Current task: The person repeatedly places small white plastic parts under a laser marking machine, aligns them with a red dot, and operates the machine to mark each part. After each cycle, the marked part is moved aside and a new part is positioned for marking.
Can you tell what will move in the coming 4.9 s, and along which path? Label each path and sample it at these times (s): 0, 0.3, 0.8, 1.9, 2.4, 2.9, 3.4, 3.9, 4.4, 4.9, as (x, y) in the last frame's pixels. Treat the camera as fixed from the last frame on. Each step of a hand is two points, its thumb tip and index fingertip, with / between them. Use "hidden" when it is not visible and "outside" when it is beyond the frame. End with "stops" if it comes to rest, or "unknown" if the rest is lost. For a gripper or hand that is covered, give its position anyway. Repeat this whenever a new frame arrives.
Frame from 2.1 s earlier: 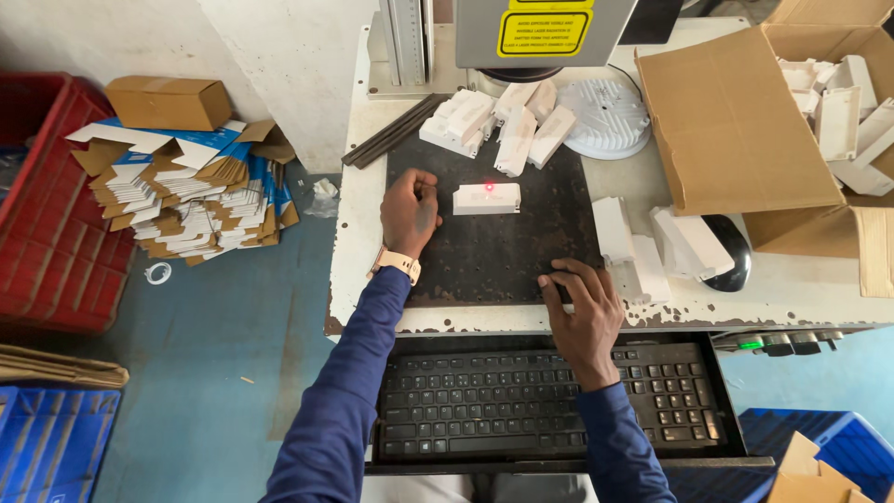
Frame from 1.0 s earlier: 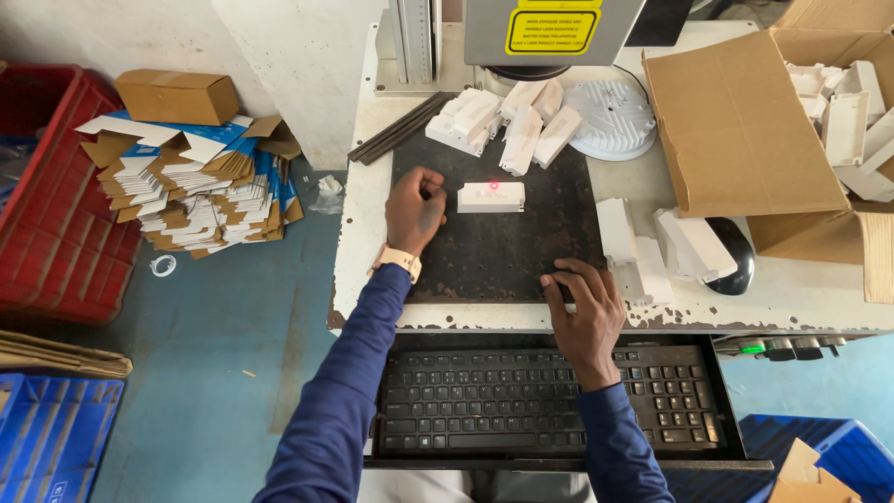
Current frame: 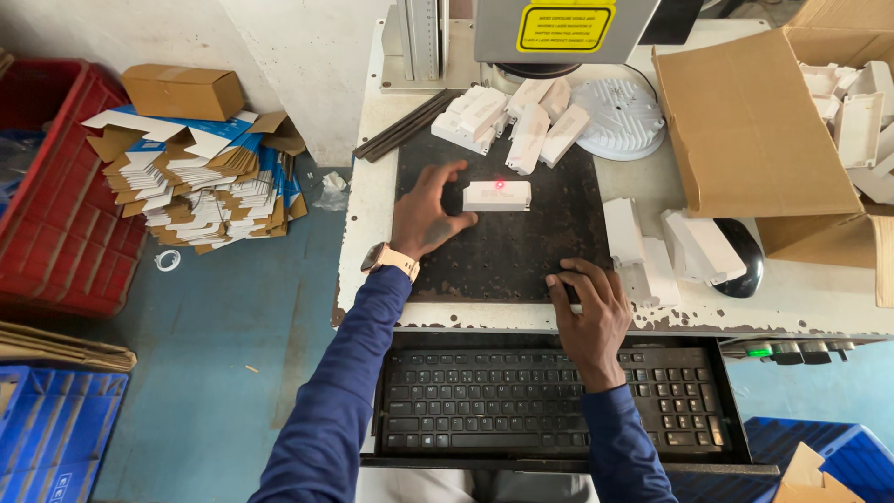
small white plastic housing: (497, 196) (498, 195) (442, 153) (483, 154) (462, 148) (445, 138) stops
small white plastic housing: (623, 229) (623, 229) (623, 229) (623, 229) (620, 212) (541, 203) (486, 201) (491, 194) (496, 193) (498, 191)
left hand: (475, 219)/(461, 164) (478, 215)/(467, 178) (437, 174)/(411, 145) (481, 186)/(487, 153) (489, 184)/(486, 152) (471, 172)/(470, 157) (482, 229)/(473, 186) (470, 212)/(462, 170) (472, 211)/(463, 184) (475, 210)/(466, 183)
right hand: (550, 278)/(560, 281) (551, 278)/(561, 280) (550, 278)/(559, 281) (576, 257)/(586, 255) (603, 231)/(619, 208) (546, 219)/(556, 181) (514, 217)/(521, 181) (514, 212)/(528, 182) stops

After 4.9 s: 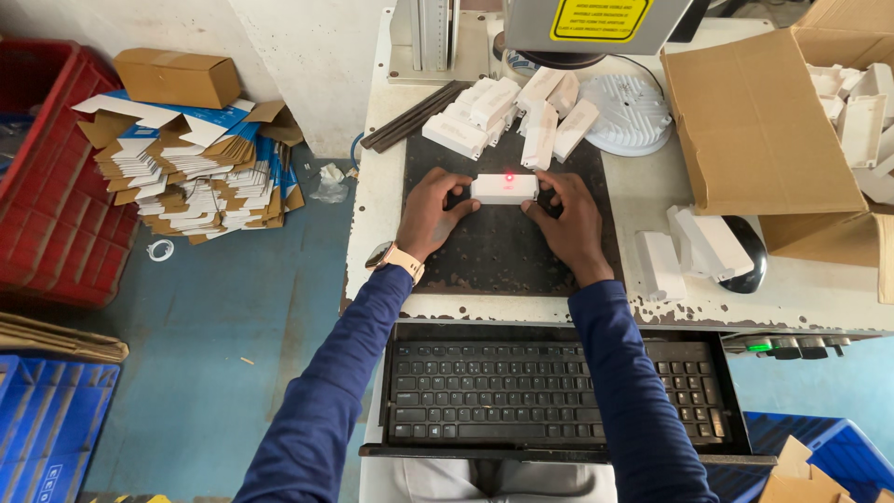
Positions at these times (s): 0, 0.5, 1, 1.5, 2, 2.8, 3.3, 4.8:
right hand: (524, 207)/(538, 173) (525, 207)/(539, 172) (526, 206)/(539, 173) (526, 207)/(539, 173) (576, 306)/(583, 295) (583, 359)/(594, 377) (559, 257)/(570, 260) (563, 257)/(571, 261)

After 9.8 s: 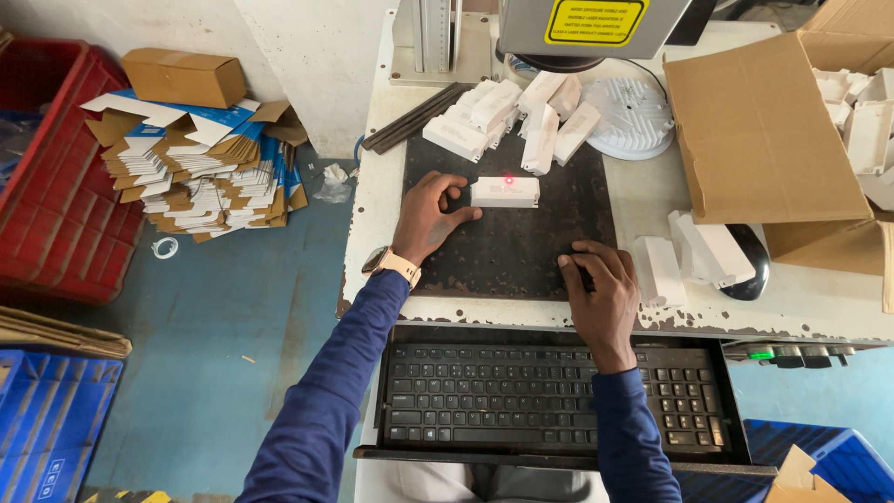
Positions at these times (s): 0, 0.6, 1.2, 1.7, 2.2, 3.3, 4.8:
small white plastic housing: (506, 191) (506, 191) (506, 191) (506, 191) (506, 193) (497, 127) (497, 127)
small white plastic housing: (721, 251) (721, 251) (721, 251) (721, 251) (721, 251) (721, 251) (523, 209)
left hand: (480, 217)/(464, 184) (480, 217)/(464, 185) (481, 218)/(464, 185) (481, 218)/(465, 185) (481, 210)/(472, 181) (529, 196)/(528, 176) (479, 222)/(487, 183)
right hand: (562, 260)/(571, 263) (562, 260)/(572, 264) (563, 260)/(572, 263) (563, 260)/(572, 263) (564, 259)/(573, 262) (565, 259)/(573, 263) (531, 227)/(540, 197)

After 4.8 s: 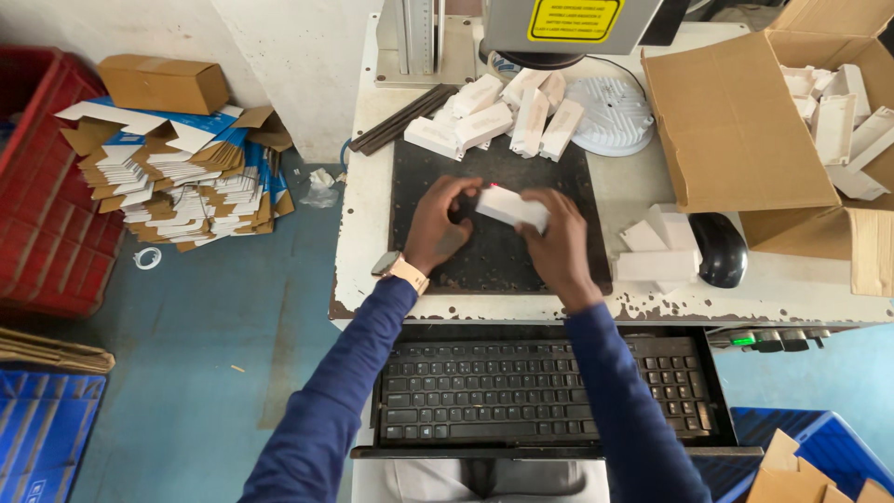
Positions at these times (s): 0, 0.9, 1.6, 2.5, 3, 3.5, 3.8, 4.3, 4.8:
small white plastic housing: (513, 208) (493, 192) stops
left hand: (469, 222)/(477, 183) (475, 209)/(463, 180) (474, 207)/(462, 178) (474, 206)/(462, 178) (472, 207)/(462, 179) (473, 208)/(461, 179) (473, 207)/(461, 179) (472, 208)/(459, 177) (457, 210)/(450, 165)
right hand: (521, 226)/(529, 196) (515, 207)/(522, 174) (518, 207)/(524, 172) (518, 205)/(524, 171) (518, 205)/(524, 170) (518, 206)/(525, 171) (518, 204)/(523, 171) (516, 205)/(524, 168) (571, 401)/(584, 385)

